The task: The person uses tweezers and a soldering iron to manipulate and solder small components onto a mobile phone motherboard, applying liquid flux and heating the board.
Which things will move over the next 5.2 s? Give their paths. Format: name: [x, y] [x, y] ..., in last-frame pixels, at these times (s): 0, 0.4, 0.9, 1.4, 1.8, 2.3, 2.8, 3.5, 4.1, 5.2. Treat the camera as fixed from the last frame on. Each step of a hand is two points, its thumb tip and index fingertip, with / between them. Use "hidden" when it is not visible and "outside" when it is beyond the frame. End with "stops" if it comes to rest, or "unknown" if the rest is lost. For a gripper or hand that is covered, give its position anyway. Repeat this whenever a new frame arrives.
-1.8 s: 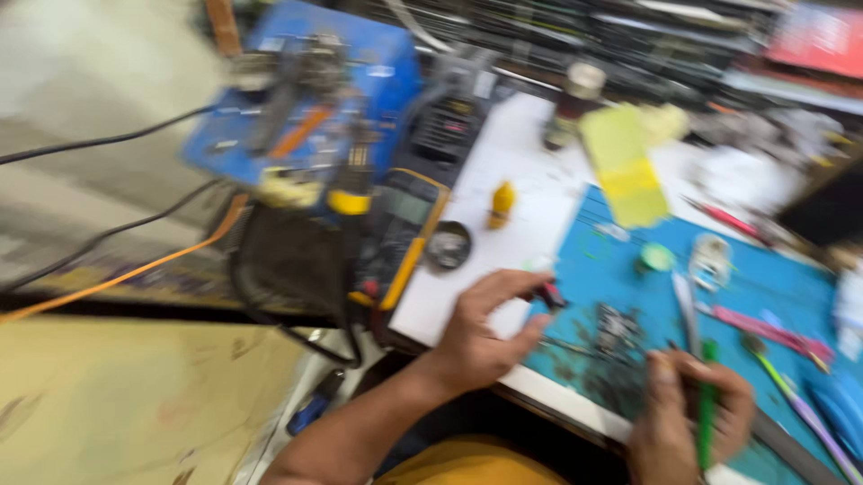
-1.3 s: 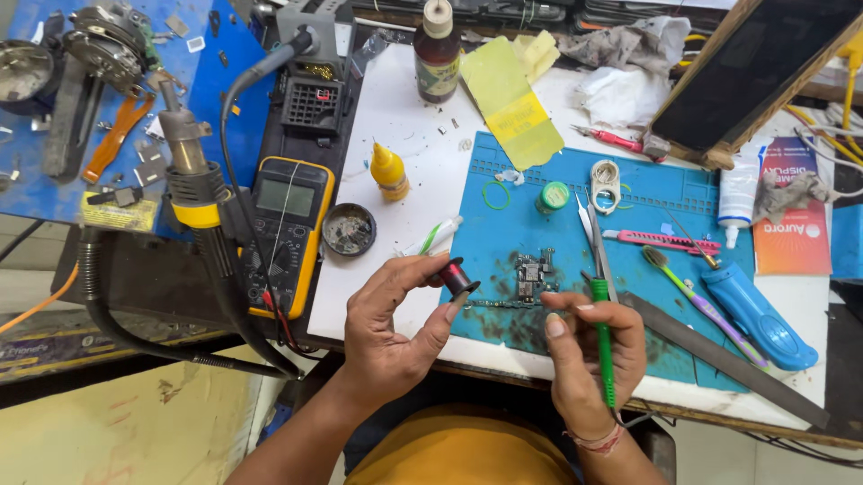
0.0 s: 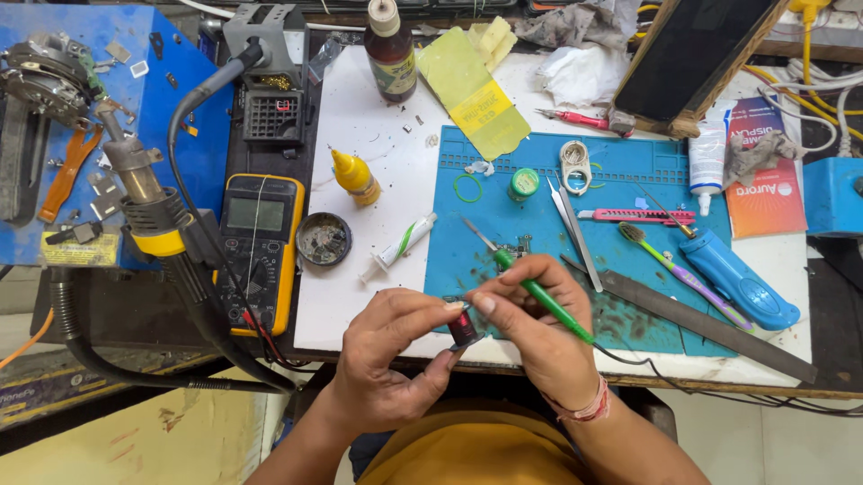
red wire spool: [461, 327] [417, 289] stops
green soldering iron: [531, 287] [552, 302] [547, 319] [561, 323] [565, 326] [565, 330] [569, 328] [578, 316] [559, 366] [557, 360]
left hand: [447, 353]/[450, 304] [427, 310]/[416, 274] [473, 329]/[468, 288] [443, 315]/[456, 296] [438, 317]/[452, 295] [490, 326]/[493, 303] [482, 328]/[493, 314] [455, 319]/[468, 304] [456, 313]/[474, 294] [456, 308]/[470, 295]
right hand: [491, 303]/[505, 279] [505, 307]/[531, 290] [501, 321]/[526, 306] [514, 321]/[542, 308] [519, 323]/[547, 311] [521, 329]/[547, 317] [524, 331]/[551, 317] [596, 336]/[590, 297] [541, 348]/[549, 341] [536, 344]/[544, 337]

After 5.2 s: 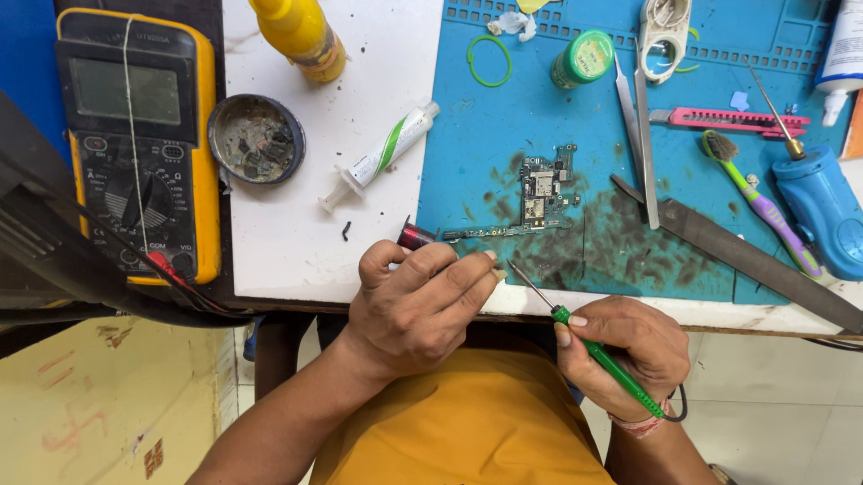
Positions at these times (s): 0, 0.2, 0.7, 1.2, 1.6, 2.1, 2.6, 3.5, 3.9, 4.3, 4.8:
green soldering iron: [592, 349] [594, 348] [539, 235] [501, 225] [506, 220] [566, 228] [611, 357] [593, 347] [594, 344] stops
left hand: [469, 286]/[489, 268] [470, 285]/[490, 271] [463, 292]/[482, 270] [460, 293]/[474, 269] [456, 293]/[469, 269] [463, 289]/[470, 272] [475, 290]/[484, 275] stops
right hand: [563, 320]/[579, 319] [566, 320]/[582, 320] [523, 225]/[531, 204] [483, 209]/[484, 186] [486, 204]/[484, 183] [547, 208]/[560, 189] [588, 324]/[605, 317] [561, 333]/[575, 314] [565, 327]/[578, 312] [568, 326]/[587, 314] [569, 325]/[588, 314]

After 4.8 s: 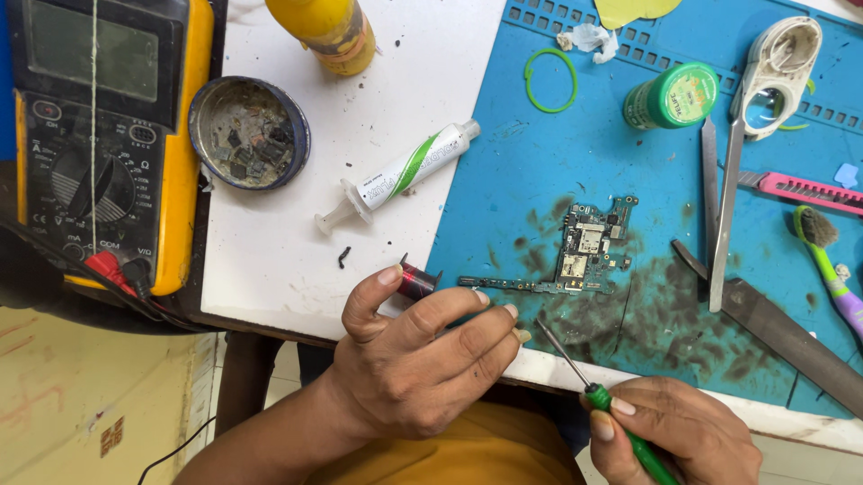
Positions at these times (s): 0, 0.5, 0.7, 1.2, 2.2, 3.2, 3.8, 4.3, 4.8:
green soldering iron: [628, 434] [623, 432] [625, 430] [642, 427] [649, 424] [622, 409] [636, 414] [642, 422] [650, 434]
left hand: [496, 340]/[514, 332] [496, 342]/[513, 333] [496, 342]/[511, 332] [504, 325]/[518, 306] [502, 318]/[514, 297] [495, 317]/[513, 299] [496, 317]/[515, 298] [499, 318]/[517, 299] [504, 315]/[514, 296]
right hand: [594, 400]/[622, 397] [591, 400]/[614, 394] [593, 398]/[616, 391] [610, 394]/[645, 390] [623, 397]/[656, 390] [593, 384]/[621, 365] [615, 393]/[644, 376] [622, 400]/[650, 388] [623, 397]/[652, 394]

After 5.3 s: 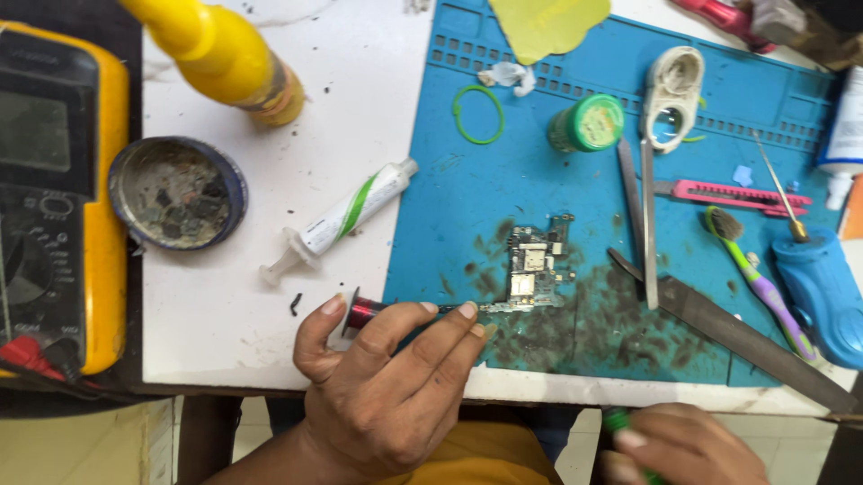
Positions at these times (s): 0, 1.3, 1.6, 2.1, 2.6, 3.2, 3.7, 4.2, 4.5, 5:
green soldering iron: [634, 450] [615, 430] [599, 424] [582, 420] stops
right hand: [612, 435]/[630, 420] [587, 397]/[619, 391] [571, 400]/[595, 388] [570, 414]/[583, 393] [567, 421]/[576, 399] [563, 420]/[575, 398] [562, 417]/[574, 394] [561, 419]/[574, 396] stops

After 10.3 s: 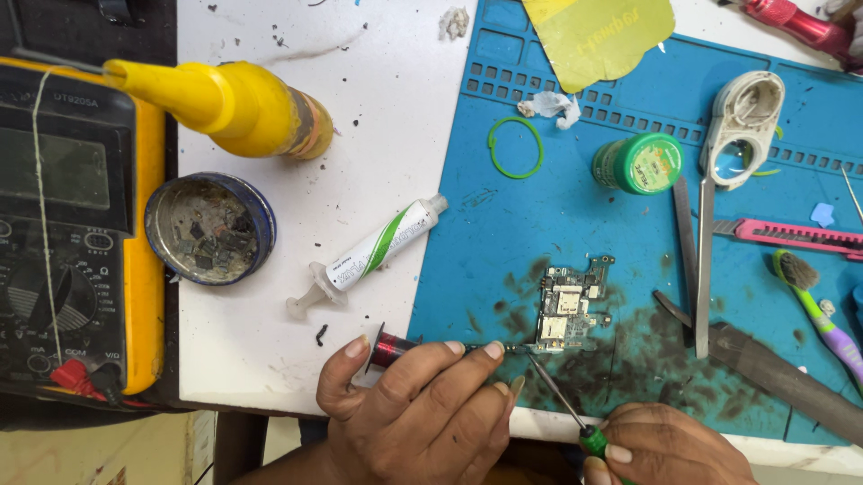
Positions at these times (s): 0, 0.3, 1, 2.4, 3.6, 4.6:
green soldering iron: [608, 458] [626, 480] outside [762, 387] outside outside
white and green flux syringe: [375, 251] [375, 251] [375, 251] [423, 315] [420, 254] [426, 274]
long metal tweezers: [697, 264] [697, 264] [697, 264] [714, 236] [765, 447] [718, 480]
left hand: [496, 398]/[495, 383] [510, 397]/[481, 404] outside [450, 418]/[426, 408] [441, 337]/[407, 310] [429, 349]/[401, 328]
right hand: [586, 449]/[611, 438] [592, 440]/[627, 444] [608, 455]/[638, 459] [736, 335]/[765, 342] outside outside

